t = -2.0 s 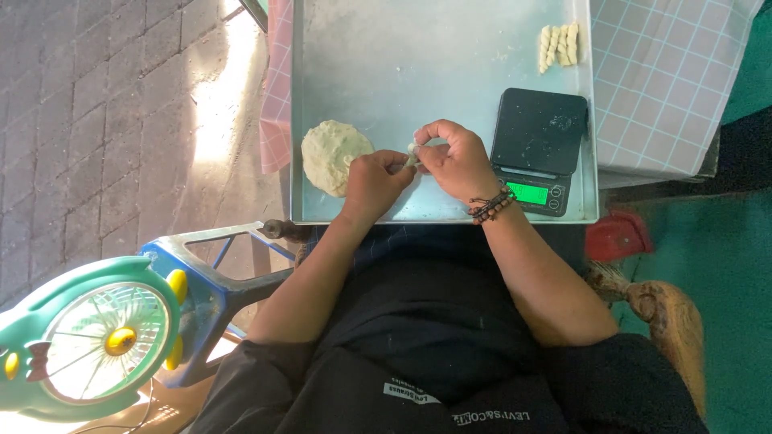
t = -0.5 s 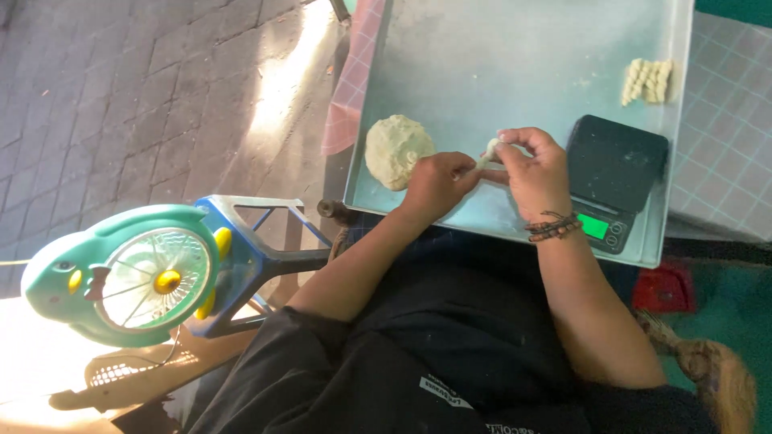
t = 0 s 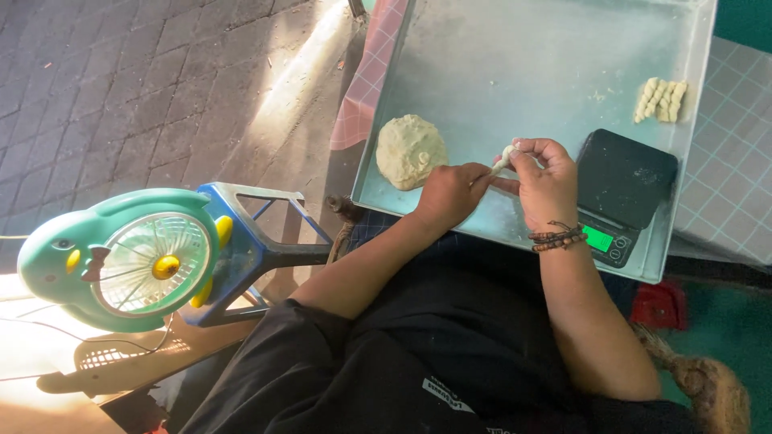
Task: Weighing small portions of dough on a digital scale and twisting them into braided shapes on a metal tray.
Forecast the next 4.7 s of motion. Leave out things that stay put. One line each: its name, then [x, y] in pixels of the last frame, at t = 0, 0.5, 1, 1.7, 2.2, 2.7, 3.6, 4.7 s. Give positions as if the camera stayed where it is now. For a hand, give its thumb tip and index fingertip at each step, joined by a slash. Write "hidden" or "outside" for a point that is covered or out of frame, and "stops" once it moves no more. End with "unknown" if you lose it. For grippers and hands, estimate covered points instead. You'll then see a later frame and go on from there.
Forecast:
twisted dough strand: [503, 159] [500, 160] [513, 163] [573, 137] [645, 82] [638, 89] stops
left hand: [488, 178]/[491, 172] [488, 178]/[485, 160] [487, 182]/[484, 173] [538, 162]/[542, 153] [615, 111]/[605, 123] [601, 121]/[609, 130] [613, 124]/[610, 139] [480, 139]/[499, 132]
right hand: [511, 150]/[513, 148] [518, 150]/[521, 149] [539, 150]/[541, 149] [604, 108]/[605, 114] [672, 48]/[671, 53] [655, 58]/[649, 66] [672, 77]/[636, 68] [632, 110]/[627, 111]

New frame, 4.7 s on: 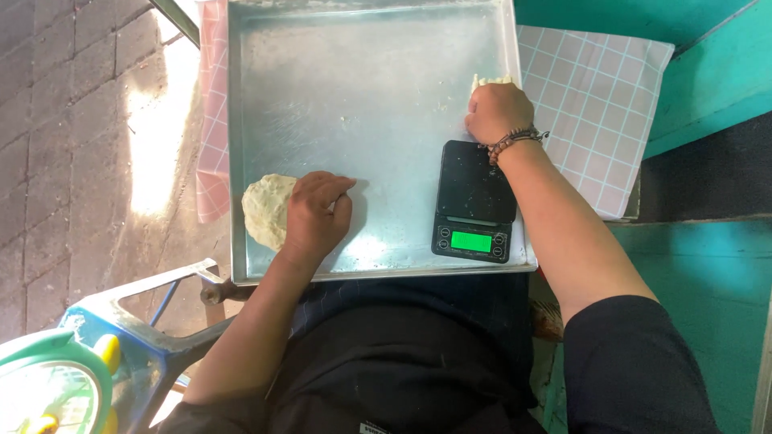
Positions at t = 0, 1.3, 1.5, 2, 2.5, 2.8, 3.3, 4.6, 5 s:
left hand: [338, 194]/[353, 183] [247, 217]/[249, 197] [279, 238]/[259, 197] [291, 241]/[275, 192] [294, 242]/[280, 191] [298, 237]/[289, 199] [303, 241]/[287, 195] [311, 230]/[286, 190] [305, 231]/[288, 190]
right hand: [476, 117]/[473, 118] [369, 164]/[362, 160] [308, 231]/[302, 215] [300, 226]/[300, 217] [294, 222]/[296, 212] [301, 231]/[300, 222] [307, 238]/[292, 206] [490, 190]/[486, 190] [483, 201]/[487, 196]

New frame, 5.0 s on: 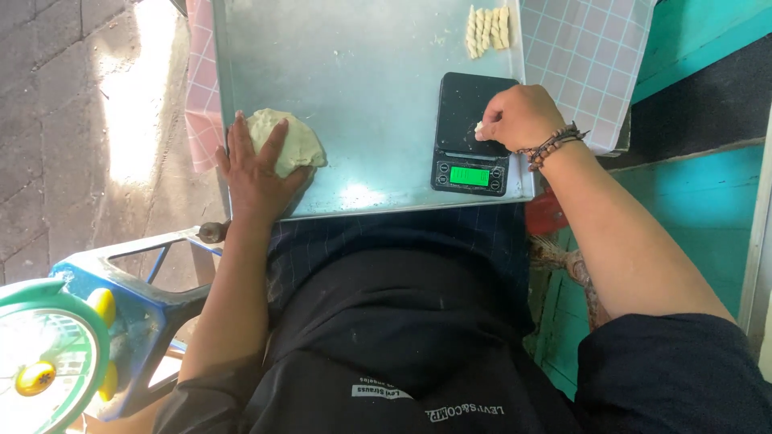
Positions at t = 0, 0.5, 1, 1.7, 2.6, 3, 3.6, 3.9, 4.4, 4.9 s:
small dough piece: [479, 129] [479, 131] [479, 130] [479, 130] [470, 131] [348, 139] hidden hidden hidden hidden
left hand: [304, 167]/[284, 122] [304, 169]/[285, 122] [306, 170]/[284, 123] [308, 175]/[283, 124] [312, 167]/[272, 114] [300, 121]/[298, 75] [270, 58]/[281, 47] [374, 159]/[385, 72] [370, 171]/[362, 61] [416, 253]/[446, 129]
right hand: [481, 133]/[484, 129] [484, 126]/[487, 124] [377, 157]/[376, 162] [297, 170]/[299, 165] [475, 128]/[486, 139] [338, 147]/[349, 131] [322, 125]/[305, 128] [383, 96]/[339, 73] [394, 124]/[314, 85] [449, 99]/[369, 49]

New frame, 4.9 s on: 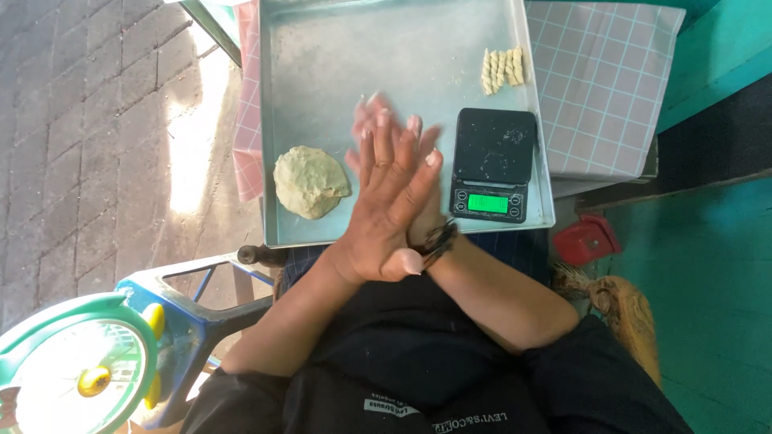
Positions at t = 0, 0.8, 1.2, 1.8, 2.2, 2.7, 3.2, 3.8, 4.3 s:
left hand: [411, 271]/[436, 161] [405, 266]/[410, 140] [397, 243]/[397, 124] [419, 238]/[409, 135] [421, 248]/[422, 138] [429, 260]/[433, 143] [406, 209]/[392, 106] [421, 249]/[420, 135] [405, 220]/[393, 113]
right hand: [450, 134]/[380, 95] [430, 136]/[362, 105] [441, 128]/[360, 94] [449, 128]/[378, 91] [435, 131]/[371, 99] [416, 139]/[350, 112] [431, 125]/[359, 105] [415, 127]/[354, 98] [437, 134]/[361, 108]

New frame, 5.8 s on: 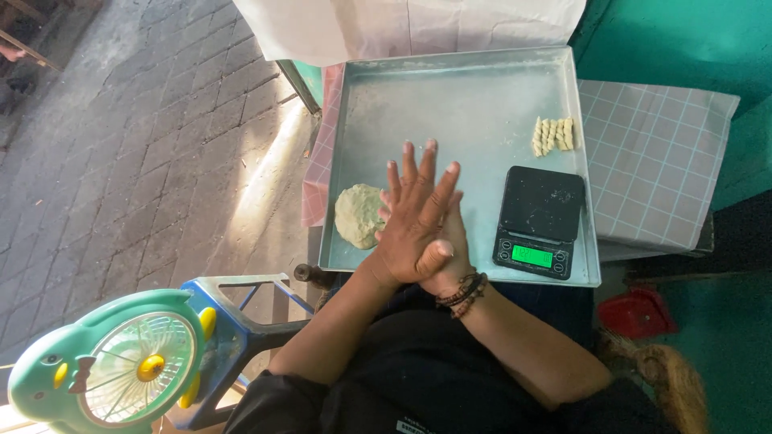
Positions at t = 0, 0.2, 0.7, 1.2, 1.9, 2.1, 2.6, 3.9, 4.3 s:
left hand: [453, 256]/[456, 165] [463, 272]/[468, 179] [480, 280]/[489, 185] [469, 256]/[468, 164] [478, 273]/[485, 179] [470, 267]/[470, 178] [480, 280]/[487, 186] [463, 253]/[465, 166] [463, 250]/[459, 163]
right hand: [498, 182]/[429, 154] [497, 176]/[431, 149] [501, 173]/[435, 145] [490, 178]/[426, 153] [486, 172]/[415, 149] [508, 175]/[438, 146] [499, 171]/[429, 146] [492, 169]/[425, 148] [480, 169]/[411, 153]

